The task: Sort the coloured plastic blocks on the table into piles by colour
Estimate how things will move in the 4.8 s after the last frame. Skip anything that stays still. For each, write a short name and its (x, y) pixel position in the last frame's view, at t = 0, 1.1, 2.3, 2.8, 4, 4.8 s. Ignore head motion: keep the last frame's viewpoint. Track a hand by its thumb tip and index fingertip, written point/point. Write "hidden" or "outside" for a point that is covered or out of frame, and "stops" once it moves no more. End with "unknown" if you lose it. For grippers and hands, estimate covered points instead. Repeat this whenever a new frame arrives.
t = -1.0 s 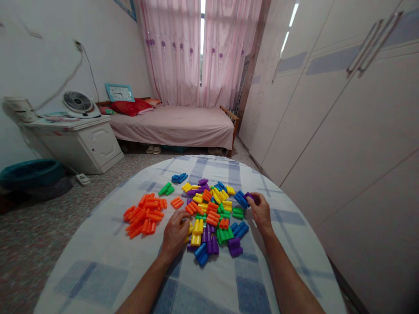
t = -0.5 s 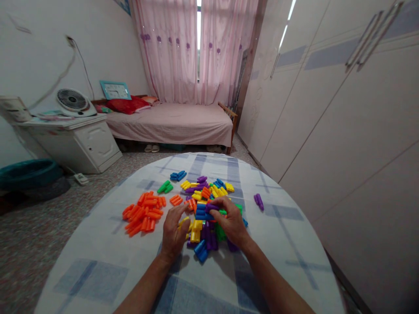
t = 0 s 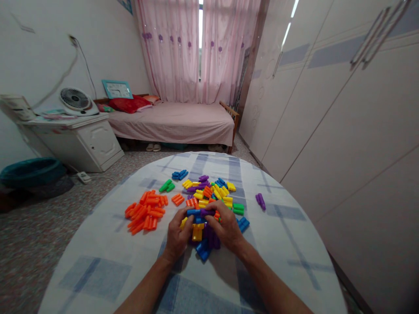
blue plastic block: (194, 215) (185, 210) stops
purple plastic block: (208, 213) hidden (252, 199) stops
purple plastic block: (236, 242) (236, 242) (263, 206) (264, 211) stops
purple plastic block: (214, 241) (214, 241) (214, 241) (214, 241) (264, 204) (263, 201)
bunch of purple plastic blocks: (208, 231) (208, 231) (208, 231) (208, 231) (208, 231) (210, 240)
left hand: (191, 216)/(192, 210) (183, 209)/(182, 201) (184, 210)/(183, 202) stops
right hand: (210, 215)/(207, 210) (248, 200)/(247, 200) (260, 205)/(260, 201) (231, 220)/(227, 215) (265, 204)/(268, 199) (207, 256)/(203, 229)

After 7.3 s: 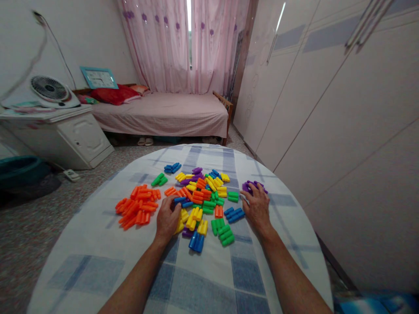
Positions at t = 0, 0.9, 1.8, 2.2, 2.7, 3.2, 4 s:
bunch of purple plastic blocks: (197, 174) (197, 174) (197, 174) (191, 179) (189, 178) (208, 168) (230, 195)
right hand: (245, 199)/(241, 192) (229, 199)/(224, 191) (195, 181)/(195, 169) (188, 184)/(189, 172) (194, 181)/(188, 176) (208, 173)/(209, 166) (235, 196)/(234, 193)

